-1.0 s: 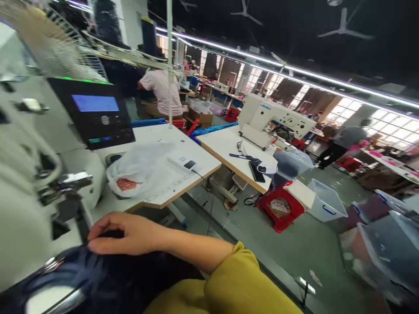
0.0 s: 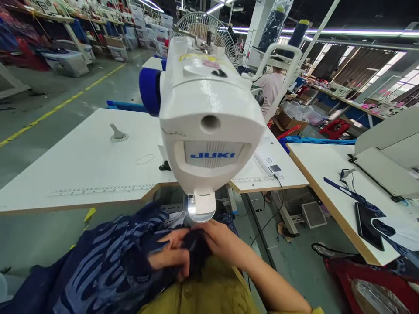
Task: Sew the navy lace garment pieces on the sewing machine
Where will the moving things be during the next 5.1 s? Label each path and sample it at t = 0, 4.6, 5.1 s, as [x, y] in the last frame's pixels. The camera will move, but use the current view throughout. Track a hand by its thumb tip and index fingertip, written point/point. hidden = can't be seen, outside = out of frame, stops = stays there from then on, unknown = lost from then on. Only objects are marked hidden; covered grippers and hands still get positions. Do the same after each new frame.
navy lace garment: [121, 257] [149, 234] [147, 236]
left hand: [190, 252]/[195, 251] [197, 192]/[191, 186] [197, 189]/[193, 178]
right hand: [204, 233]/[188, 230] [218, 195]/[214, 189] [218, 195]/[214, 189]

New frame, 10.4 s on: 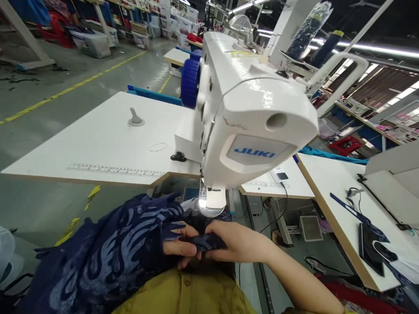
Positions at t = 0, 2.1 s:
navy lace garment: [121, 250] [157, 213]
left hand: [197, 253]/[199, 260] [209, 186]/[208, 181]
right hand: [209, 259]/[207, 238] [230, 185]/[226, 184]

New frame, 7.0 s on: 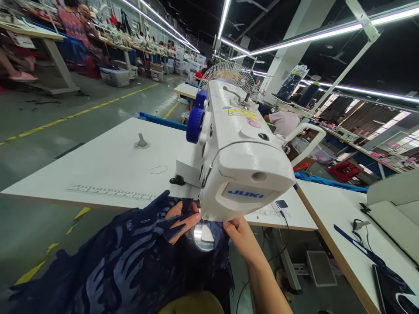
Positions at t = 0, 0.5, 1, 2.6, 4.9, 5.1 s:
navy lace garment: [137, 264] [131, 269] [117, 279] [142, 255] [150, 258] [150, 258]
right hand: [223, 222]/[219, 209] [223, 220]/[218, 213] [222, 220]/[218, 209] [222, 230]/[224, 224] [234, 222]/[226, 219] [235, 225]/[224, 222]

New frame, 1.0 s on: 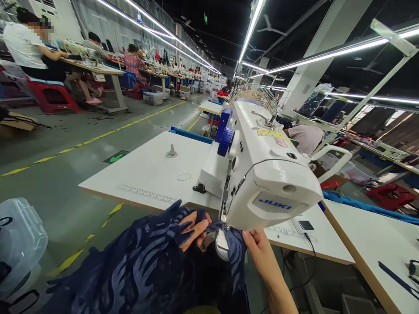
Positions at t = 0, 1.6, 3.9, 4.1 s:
navy lace garment: [156, 266] [177, 248] [183, 252] [182, 253]
left hand: [209, 220]/[209, 222] [223, 229]/[211, 244] [231, 228]/[230, 220] [231, 227]/[229, 219]
right hand: [245, 229]/[240, 219] [245, 240]/[245, 234] [256, 233]/[249, 229] [257, 236]/[248, 231]

